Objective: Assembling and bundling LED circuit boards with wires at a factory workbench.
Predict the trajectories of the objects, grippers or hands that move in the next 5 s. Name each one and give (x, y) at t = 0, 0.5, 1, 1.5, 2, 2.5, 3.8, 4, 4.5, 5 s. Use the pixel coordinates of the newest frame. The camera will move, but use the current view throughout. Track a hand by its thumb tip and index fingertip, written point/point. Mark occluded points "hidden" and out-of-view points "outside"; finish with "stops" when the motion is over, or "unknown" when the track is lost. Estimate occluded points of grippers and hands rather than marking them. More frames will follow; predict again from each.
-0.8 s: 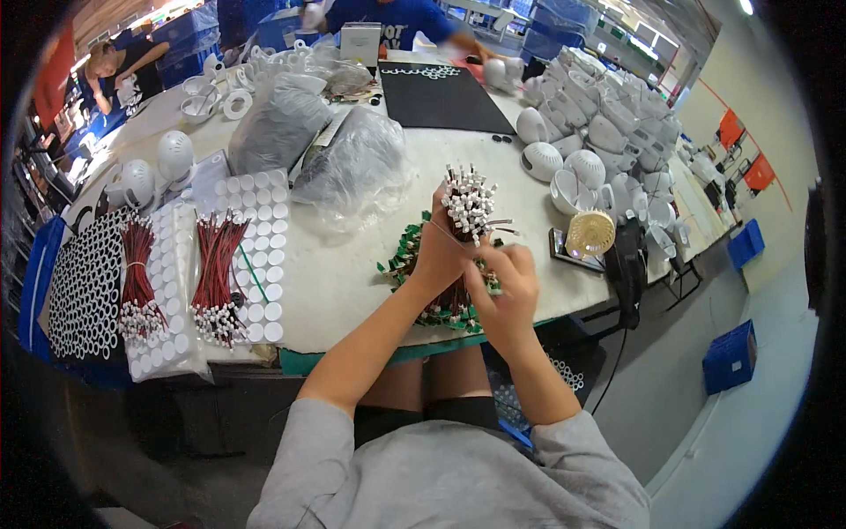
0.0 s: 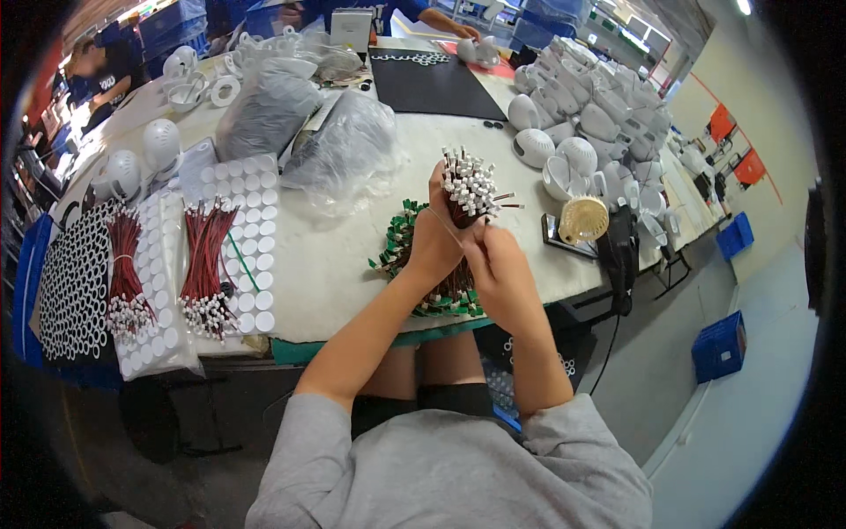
bundle of red wires with green circuit boards and white connectors: (452, 249) (459, 243) (452, 246) (450, 241) (447, 251) (441, 249) (421, 256) (395, 243) (380, 244) (399, 246)
thin rubber band: (451, 231) (504, 138) (480, 178) hidden hidden hidden hidden hidden hidden hidden
left hand: (482, 216)/(445, 170) (481, 220)/(467, 191) (477, 217)/(467, 198) (474, 218)/(460, 195) (465, 228)/(459, 223) (461, 229)/(453, 219) (440, 266)/(472, 261) (413, 241)/(442, 235) (423, 241)/(440, 232) (376, 172)/(365, 171)
right hand: (472, 249)/(475, 248) (542, 148)/(502, 135) (480, 131)/(443, 140) (571, 141)/(525, 138) (564, 190)/(544, 177) (541, 273)/(553, 301) (386, 233)/(419, 154) (358, 231)/(377, 145) (344, 234)/(357, 141) (373, 231)/(370, 176)

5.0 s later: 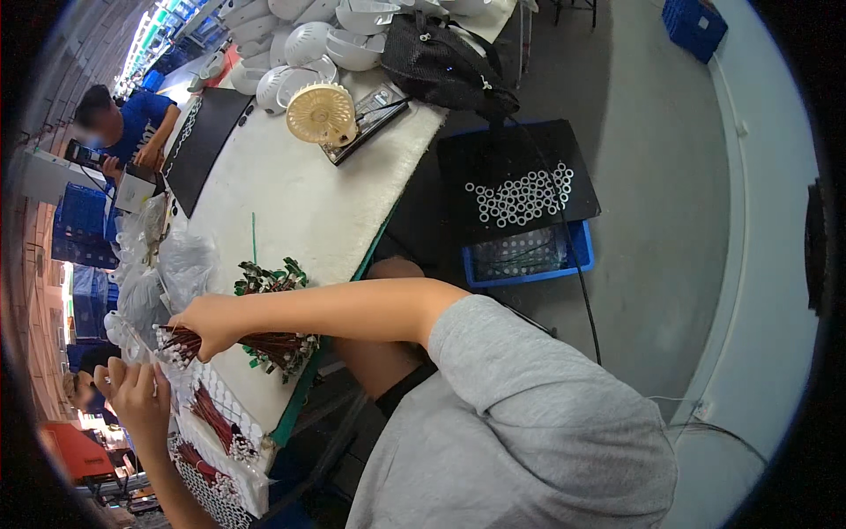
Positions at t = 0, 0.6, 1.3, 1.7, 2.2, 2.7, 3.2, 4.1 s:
bundle of red wires with green circuit boards and white connectors: (238, 335) (243, 343) (243, 339) (243, 309) (237, 328) (248, 329) (258, 309) (706, 102)
left hand: (153, 371)/(148, 383) (163, 343)/(158, 323) (192, 346)/(190, 344) (221, 346)/(206, 330) (228, 320)/(208, 299) (262, 307)/(246, 284) (253, 300)/(248, 272) (362, 447)/(372, 438)
right hand: (208, 359)/(177, 337) (227, 356)/(168, 326) (217, 333)/(171, 295) (214, 296)/(180, 239) (210, 329)/(159, 257) (219, 344)/(156, 273) (227, 330)/(192, 336) (720, 115)/(721, 126)

